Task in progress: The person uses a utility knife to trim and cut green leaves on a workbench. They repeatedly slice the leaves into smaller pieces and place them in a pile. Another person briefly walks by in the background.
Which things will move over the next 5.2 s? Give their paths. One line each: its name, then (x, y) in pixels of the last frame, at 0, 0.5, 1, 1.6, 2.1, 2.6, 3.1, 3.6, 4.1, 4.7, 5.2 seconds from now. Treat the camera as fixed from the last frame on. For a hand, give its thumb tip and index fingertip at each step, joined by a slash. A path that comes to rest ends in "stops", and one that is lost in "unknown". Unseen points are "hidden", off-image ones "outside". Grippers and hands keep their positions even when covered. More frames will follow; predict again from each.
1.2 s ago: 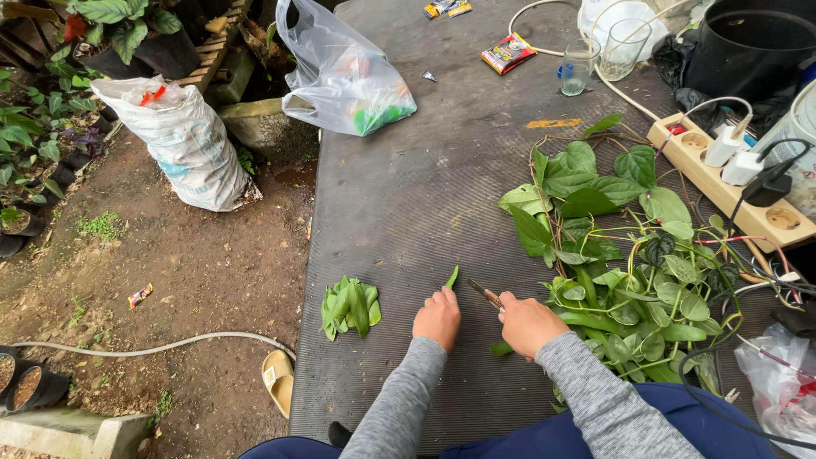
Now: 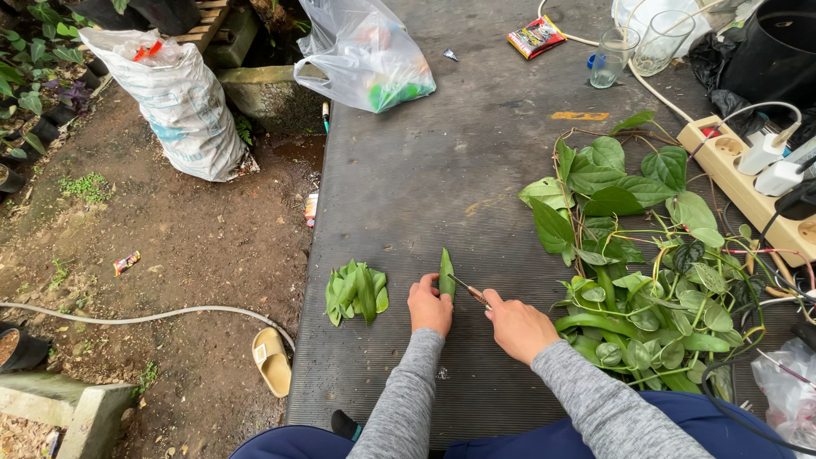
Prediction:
utility knife with brown handle: (474, 292) (474, 293) (471, 295) (488, 303) (509, 275) (459, 277) (411, 296) (427, 267) (597, 175) (566, 189) (556, 193)
short pointed green leaf piece: (446, 274) (447, 276) (447, 275) (445, 280) (443, 263) (334, 271) hidden hidden hidden hidden hidden
long narrow green leaf: (597, 323) (597, 323) (597, 323) (597, 323) (597, 323) (597, 323) (597, 323) (586, 314) (483, 326) (410, 291) (436, 279)
left hand: (444, 295)/(438, 275) (446, 297)/(439, 276) (448, 294)/(429, 279) (446, 294)/(432, 288) (445, 266)/(433, 260) (349, 272)/(327, 260) (559, 334)/(569, 320) (533, 300)/(536, 293) (436, 307)/(450, 310) (408, 279)/(387, 262) (433, 300)/(426, 281)
right hand: (487, 311)/(490, 298) (488, 312)/(489, 300) (489, 316)/(489, 304) (504, 317)/(505, 306) (526, 297)/(528, 286) (471, 306)/(458, 277) (427, 325)/(426, 283) (441, 295)/(443, 256) (581, 214)/(572, 194) (557, 223)/(551, 207) (549, 226)/(542, 211)

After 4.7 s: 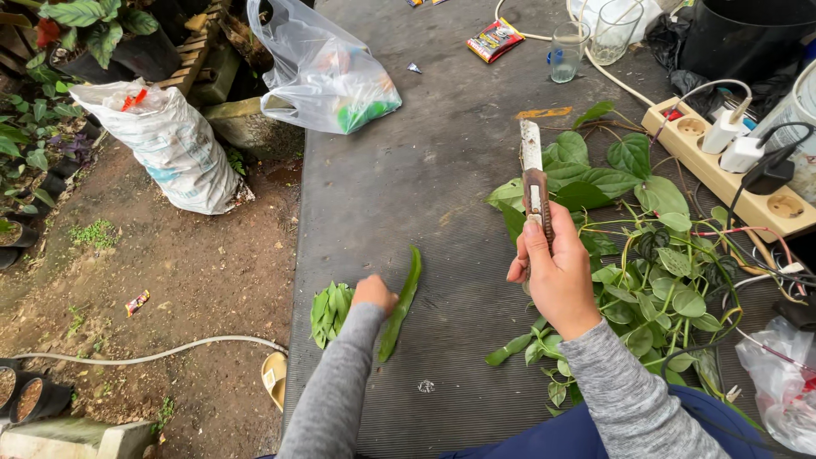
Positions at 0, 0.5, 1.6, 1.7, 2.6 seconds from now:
utility knife with brown handle: (534, 189) (526, 193) (481, 317) stops
long narrow green leaf: (403, 303) (425, 289) (447, 295) stops
left hand: (403, 291)/(381, 277) (429, 309)/(421, 291) (452, 301)/(446, 304) stops
right hand: (529, 224)/(524, 208) (523, 228)/(517, 212) (496, 338)/(503, 329) stops

